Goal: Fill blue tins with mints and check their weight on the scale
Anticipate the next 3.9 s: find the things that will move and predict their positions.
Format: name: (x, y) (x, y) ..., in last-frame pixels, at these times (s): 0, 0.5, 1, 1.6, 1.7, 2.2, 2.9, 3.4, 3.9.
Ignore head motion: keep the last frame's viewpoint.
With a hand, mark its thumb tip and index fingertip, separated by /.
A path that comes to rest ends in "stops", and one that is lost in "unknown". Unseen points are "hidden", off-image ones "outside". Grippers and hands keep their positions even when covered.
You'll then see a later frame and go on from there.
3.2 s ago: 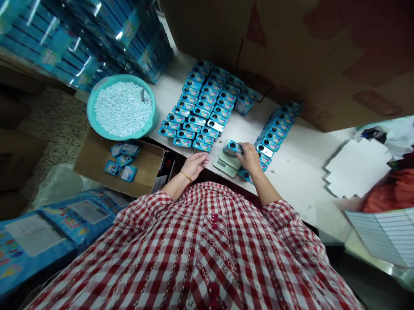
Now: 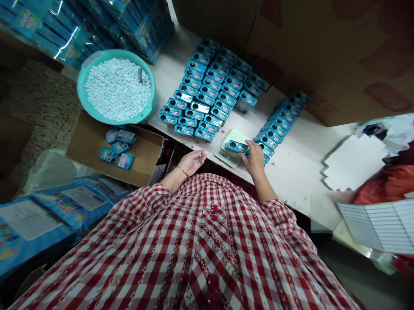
left hand: (201, 153)/(203, 152) (222, 135)/(226, 137) (233, 136)/(236, 134) (217, 140)/(221, 139) (211, 143)/(215, 142) (209, 160)/(215, 159) (208, 163)/(213, 162) (223, 145)/(230, 144) (211, 159)/(218, 157)
right hand: (242, 152)/(243, 142) (228, 153)/(222, 145) (226, 154)/(222, 152) (246, 149)/(245, 140) (245, 149)/(245, 141) (208, 173)/(205, 167) (208, 172)/(205, 170) (240, 145)/(236, 143) (211, 169)/(206, 166)

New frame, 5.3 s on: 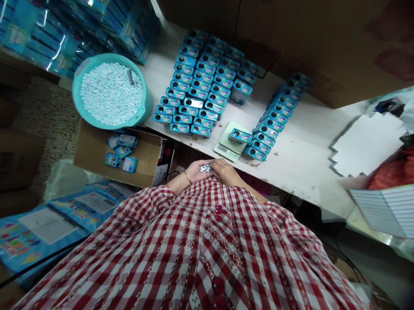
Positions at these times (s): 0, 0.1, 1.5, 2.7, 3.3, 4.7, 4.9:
blue mint tin: (256, 154) (256, 154) (256, 154) (234, 140) (238, 142) stops
left hand: (209, 163)/(217, 159) (209, 163)/(217, 158) (203, 155)/(207, 151) (207, 157)/(212, 152) (209, 170)/(214, 162) (204, 153)/(209, 149) (206, 152)/(214, 153)
right hand: (210, 170)/(208, 168) (210, 170)/(208, 169) (255, 122)/(254, 117) (239, 144)/(235, 144) (209, 169)/(206, 169) (263, 140)/(259, 138) (228, 157)/(223, 155)

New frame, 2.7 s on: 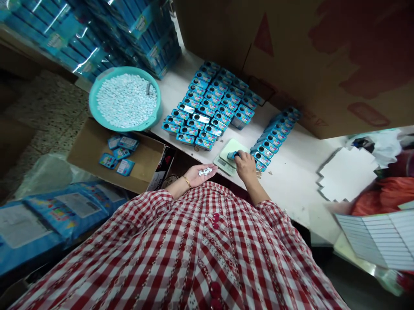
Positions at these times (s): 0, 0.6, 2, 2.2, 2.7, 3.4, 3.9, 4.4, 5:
left hand: (208, 168)/(213, 164) (208, 180)/(214, 173) (205, 164)/(211, 160) (207, 164)/(215, 165) (210, 170)/(213, 173) (217, 159)/(224, 160) (209, 164)/(215, 165) (205, 167)/(209, 161) (224, 158)/(228, 154)
right hand: (239, 160)/(235, 159) (208, 180)/(205, 179) (261, 158)/(257, 156) (228, 170)/(223, 168) (208, 181)/(204, 178) (238, 157)/(234, 155) (236, 163)/(234, 160) (236, 161)/(240, 149) (240, 160)/(243, 150)

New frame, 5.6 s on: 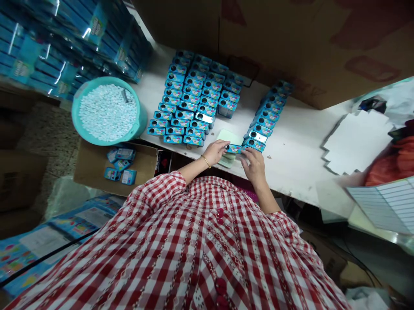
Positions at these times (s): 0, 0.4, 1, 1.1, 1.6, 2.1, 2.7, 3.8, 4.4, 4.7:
blue mint tin: (234, 149) (231, 148) (229, 148) (229, 148) (229, 148) (227, 129) (224, 114) stops
blue mint tin: (253, 152) (253, 152) (253, 152) (253, 152) (253, 152) (253, 152) (247, 149) (234, 150) stops
left hand: (225, 150)/(233, 145) (218, 141)/(220, 138) (201, 154)/(202, 151) (199, 155)/(200, 152) (191, 160)/(191, 154) (191, 161)/(190, 158) (216, 146)/(216, 141) (203, 166)/(205, 159) (216, 151)/(217, 151) (213, 149)/(215, 149)
right hand: (241, 158)/(240, 151) (237, 157)/(234, 153) (233, 153)/(226, 148) (238, 152)/(232, 146) (231, 154)/(232, 141) (230, 134)/(231, 125) (248, 157)/(248, 152) (255, 166)/(253, 163) (247, 172)/(245, 169) (236, 158)/(243, 146)

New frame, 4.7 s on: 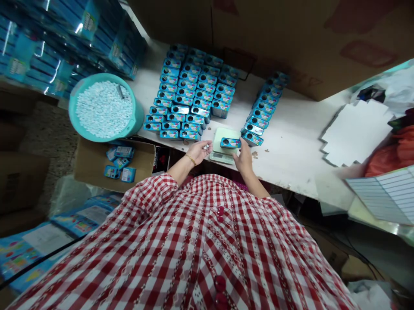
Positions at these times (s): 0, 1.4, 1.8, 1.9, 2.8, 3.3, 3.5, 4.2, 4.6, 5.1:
blue mint tin: (230, 143) (218, 143) (229, 141) (228, 140) (225, 141) stops
left hand: (209, 142)/(211, 142) (216, 136)/(221, 136) (207, 137)/(213, 134) (203, 138)/(209, 136) (195, 152)/(199, 148) (209, 170)/(217, 165) (210, 171)/(217, 164) (210, 151)/(218, 142) (198, 155)/(202, 149) (193, 160)/(198, 156)
right hand: (233, 151)/(240, 139) (219, 147)/(211, 142) (232, 144)/(236, 138) (230, 143)/(235, 137) (248, 154)/(247, 153) (210, 174)/(207, 170) (211, 172)/(209, 170) (225, 141)/(222, 140) (232, 164)/(229, 164) (226, 155)/(226, 153)

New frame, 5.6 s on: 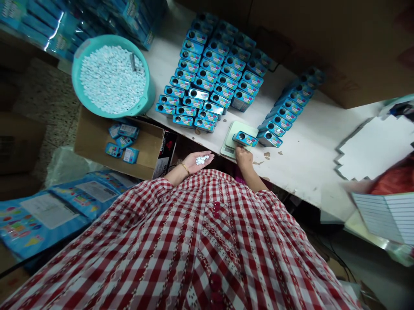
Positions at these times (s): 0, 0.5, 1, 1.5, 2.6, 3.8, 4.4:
left hand: (205, 154)/(211, 151) (218, 148)/(227, 147) (217, 157)/(225, 157) (224, 142)/(232, 141) (217, 153)/(224, 154) (206, 147)/(215, 145) (205, 148)/(212, 146)

